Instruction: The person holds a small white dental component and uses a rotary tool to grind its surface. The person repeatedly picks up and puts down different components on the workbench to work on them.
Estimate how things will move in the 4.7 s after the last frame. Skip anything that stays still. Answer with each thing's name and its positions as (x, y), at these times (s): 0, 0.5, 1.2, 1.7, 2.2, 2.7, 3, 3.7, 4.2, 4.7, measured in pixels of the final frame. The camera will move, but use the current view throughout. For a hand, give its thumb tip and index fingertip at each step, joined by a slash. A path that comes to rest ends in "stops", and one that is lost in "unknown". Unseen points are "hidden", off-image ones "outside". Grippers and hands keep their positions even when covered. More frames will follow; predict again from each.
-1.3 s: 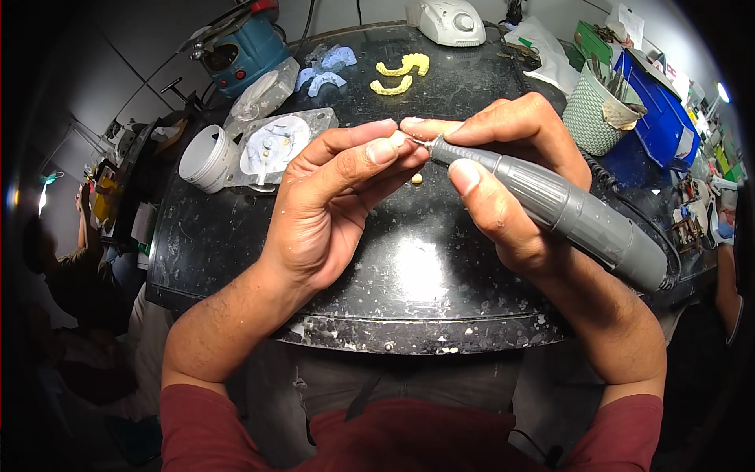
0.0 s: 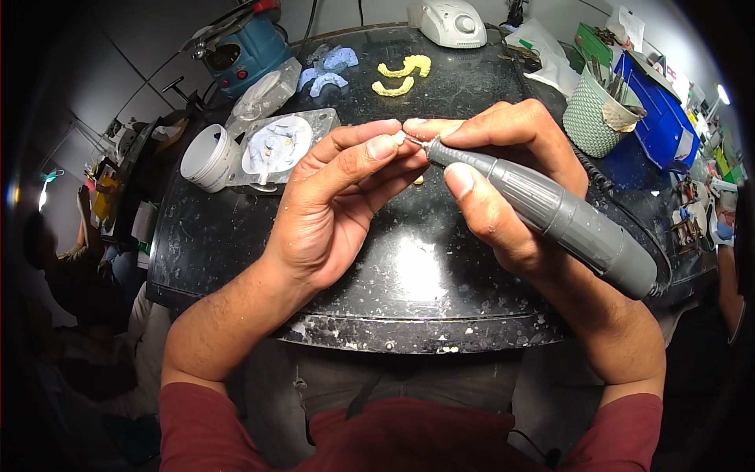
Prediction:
gray rotary handpiece: (549, 210) (551, 209) (557, 207) (550, 206) (561, 202) stops
left hand: (365, 144)/(389, 126) (365, 146)/(392, 126) (366, 146)/(392, 123) (385, 146)/(401, 115) (391, 156)/(404, 113) (387, 155)/(405, 115) stops

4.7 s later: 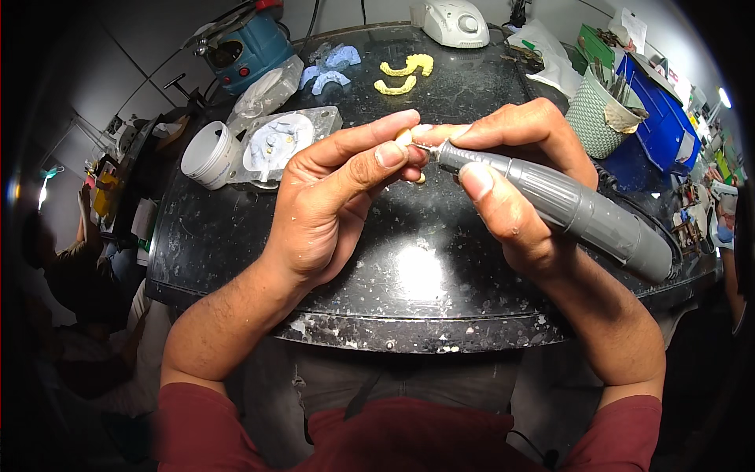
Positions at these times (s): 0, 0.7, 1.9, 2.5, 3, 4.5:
gray rotary handpiece: (562, 202) (560, 204) (561, 205) (553, 215) (553, 217) (541, 136)
small ivory dental crown: (403, 138) (401, 138) (399, 137) (393, 133) (396, 134) (382, 223)
left hand: (385, 154)/(408, 114) (380, 154)/(405, 111) (381, 156)/(403, 112) (361, 141)/(404, 112) (368, 146)/(399, 110) (264, 153)/(261, 142)
right hand: (473, 177)/(469, 140) (476, 178)/(473, 140) (479, 179)/(478, 140) (468, 189)/(471, 142) (463, 188)/(464, 150) (461, 119)/(462, 114)

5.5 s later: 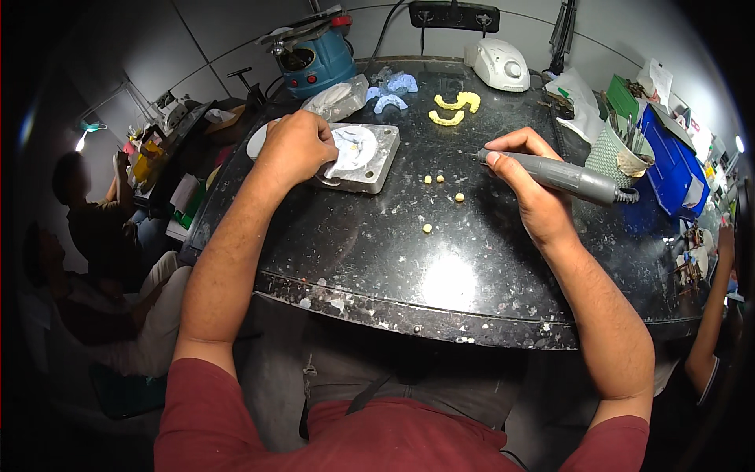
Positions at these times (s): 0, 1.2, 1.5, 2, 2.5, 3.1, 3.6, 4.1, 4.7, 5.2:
gray rotary handpiece: (558, 176) (569, 201) (556, 210) (557, 217) stops
small ivory dental crown: hidden (452, 127) (462, 163) stops
left hand: (329, 152)/(325, 147) (437, 133)/(447, 130) (450, 164)/(461, 161) (441, 164)/(455, 161) (438, 162)/(452, 155) stops
right hand: (491, 158)/(493, 156) (508, 166)/(514, 146) (499, 187)/(508, 159) (498, 184)/(505, 160) (505, 185)/(503, 162) (500, 182)/(499, 161) (495, 184)/(496, 164) stops

